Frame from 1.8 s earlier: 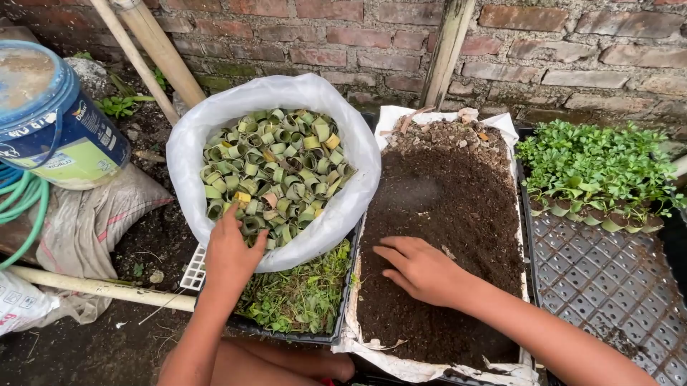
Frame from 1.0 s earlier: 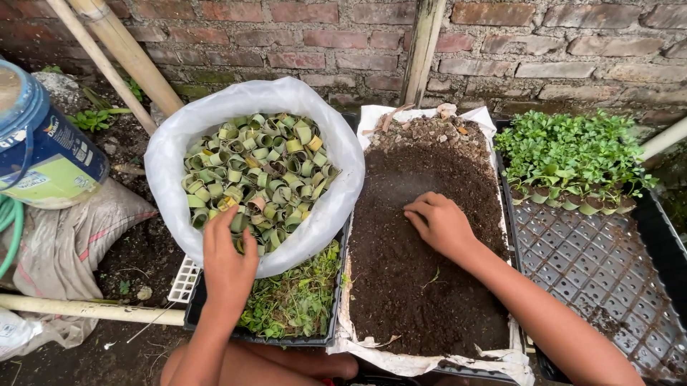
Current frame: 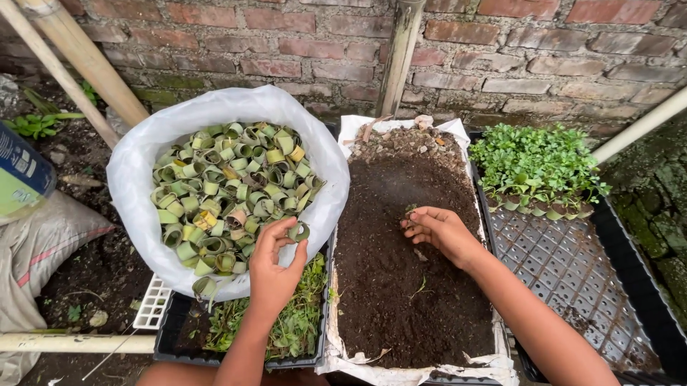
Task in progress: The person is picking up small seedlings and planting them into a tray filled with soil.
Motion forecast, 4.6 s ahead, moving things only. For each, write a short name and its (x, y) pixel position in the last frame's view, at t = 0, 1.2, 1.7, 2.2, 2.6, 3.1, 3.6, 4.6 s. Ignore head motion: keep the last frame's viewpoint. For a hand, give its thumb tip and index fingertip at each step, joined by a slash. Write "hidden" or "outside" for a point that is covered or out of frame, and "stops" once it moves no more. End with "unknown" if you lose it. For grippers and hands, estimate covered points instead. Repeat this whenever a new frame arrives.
rolled green leaf ring: (298, 231) (320, 254) (310, 269) (336, 264) (375, 259) hidden hidden hidden
left hand: (303, 245)/(292, 221) (323, 267)/(323, 243) (308, 285)/(305, 259) (332, 275)/(332, 248) (369, 259)/(376, 245) (250, 210)/(247, 189) (229, 262)/(222, 245) (238, 249)/(227, 225)
right hand: (414, 215)/(406, 220) (375, 293)/(373, 290) (356, 277)/(360, 274) (376, 305)/(371, 265) (413, 253)/(400, 239) stops

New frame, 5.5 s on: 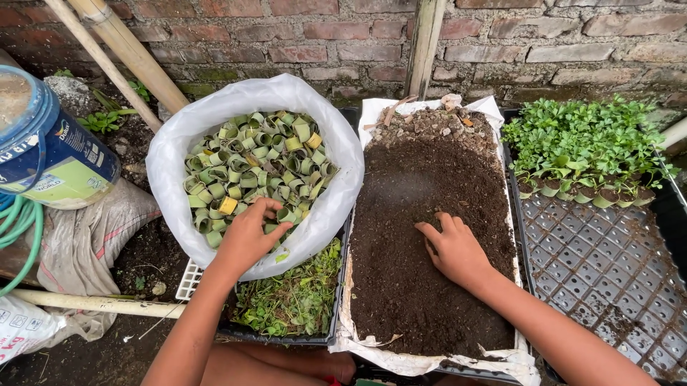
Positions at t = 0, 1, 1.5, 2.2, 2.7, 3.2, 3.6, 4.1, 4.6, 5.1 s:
left hand: (289, 226)/(278, 210) (413, 247)/(407, 243) (413, 242)/(407, 234) (417, 261)/(418, 232) (426, 268)/(413, 227) (422, 268)/(397, 217) (412, 260)/(398, 215) (408, 263)/(402, 214) (411, 258)/(403, 215) (411, 258)/(404, 216)
right hand: (429, 243)/(423, 228) (442, 213)/(441, 216) (440, 214)/(439, 220) (450, 198)/(442, 230) (425, 208)/(421, 237) (422, 211)/(407, 225) (414, 242)/(409, 232) (415, 265)/(415, 251) (423, 239)/(418, 238) (426, 222)/(423, 222)

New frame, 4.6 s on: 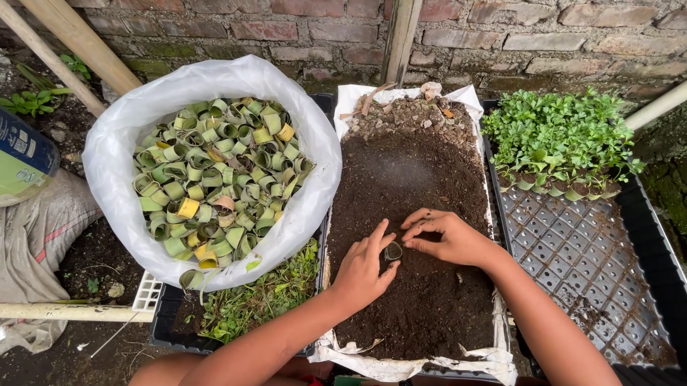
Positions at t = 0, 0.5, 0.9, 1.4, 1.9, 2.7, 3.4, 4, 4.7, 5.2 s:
left hand: (394, 264)/(386, 219) (395, 264)/(387, 219) (394, 264)/(385, 222) (398, 263)/(385, 221) (393, 262)/(386, 221) (393, 265)/(388, 224) (386, 282)/(386, 248) (243, 283)/(258, 277) (260, 286)/(249, 276) (284, 278)/(266, 251)
right hand: (408, 244)/(402, 243) (410, 226)/(407, 225) (415, 216)/(409, 214) (442, 189)/(436, 181) (406, 246)/(396, 251) (416, 227)/(417, 226) (437, 214)/(436, 191) (432, 214)/(429, 195) (429, 214)/(428, 196) (422, 211)/(419, 200)

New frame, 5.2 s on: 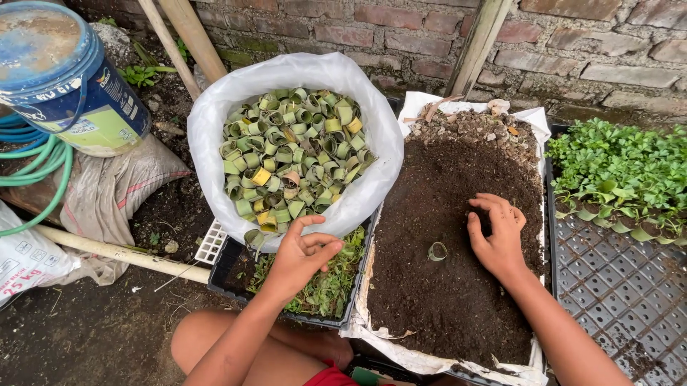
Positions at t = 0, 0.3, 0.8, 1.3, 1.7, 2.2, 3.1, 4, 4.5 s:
small green seedling: hidden (393, 256) (427, 254) (443, 228) (439, 221) (447, 230) (430, 236) (431, 231) (426, 240)
small green seedling: hidden (387, 266) (408, 285) (402, 289) hidden hidden hidden hidden hidden
left hand: (338, 247)/(324, 222) (385, 246)/(377, 219) (426, 267)/(416, 234) (394, 299)/(412, 275) (343, 263)/(356, 235) (446, 262)/(439, 225) (335, 272)/(327, 236) (432, 232)/(439, 230) (433, 241)/(433, 232)
right hand: (474, 214)/(473, 203) (436, 255)/(433, 235) (440, 248)/(430, 247) (456, 235)/(451, 230) (454, 236)/(448, 230) (445, 240)/(442, 238) (447, 238)/(438, 228) (448, 242)/(445, 220) (451, 250)/(439, 226)

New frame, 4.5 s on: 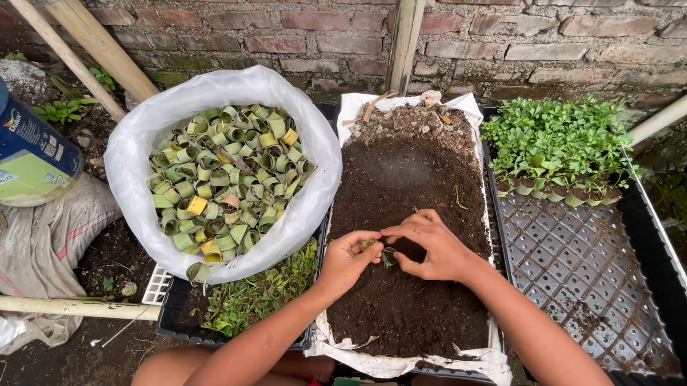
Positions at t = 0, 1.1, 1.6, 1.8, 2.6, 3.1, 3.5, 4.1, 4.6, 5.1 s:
right hand: (396, 252)/(380, 230) (384, 260)/(387, 253) (388, 262)/(391, 250) (386, 261)/(388, 254) (391, 252)/(389, 250) (395, 247)/(385, 251) (398, 234)/(400, 233) (415, 204)/(393, 209) (403, 242)/(395, 233) (389, 260)/(379, 243)

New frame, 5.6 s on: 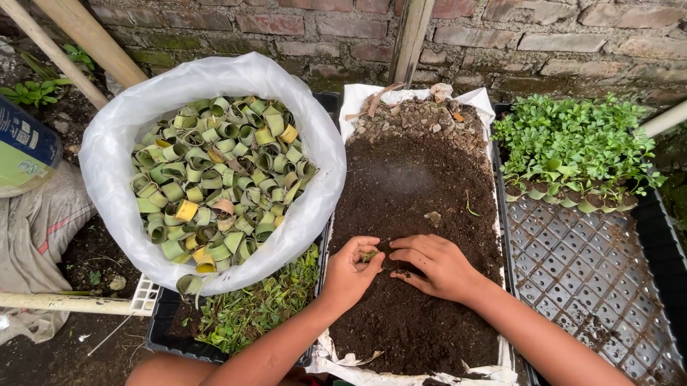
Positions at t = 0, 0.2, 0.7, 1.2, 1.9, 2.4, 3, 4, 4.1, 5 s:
rolled green leaf ring: hidden hidden hidden hidden (370, 262) (371, 260) (371, 262) (374, 261) (375, 261) (389, 260)
small green seedling: (368, 256) (366, 256) (364, 256) (367, 257) (370, 256) (371, 256) (371, 259) (373, 256) (374, 256) (389, 257)
left hand: (377, 255)/(375, 241) (376, 254)/(376, 241) (376, 252)/(377, 241) (377, 254)/(377, 241) (383, 259)/(379, 242) (380, 256)/(377, 240) (387, 261)/(372, 233) (391, 259)/(373, 230) (391, 259)/(373, 229) (398, 269)/(381, 229)
right hand: (395, 272)/(392, 258) (396, 274)/(395, 256) (391, 279)/(393, 261) (391, 290)/(389, 260) (417, 253)/(407, 249) (399, 269)/(395, 249) (397, 274)/(394, 229) (403, 271)/(398, 229) (398, 283)/(393, 229) (392, 284)/(394, 225)

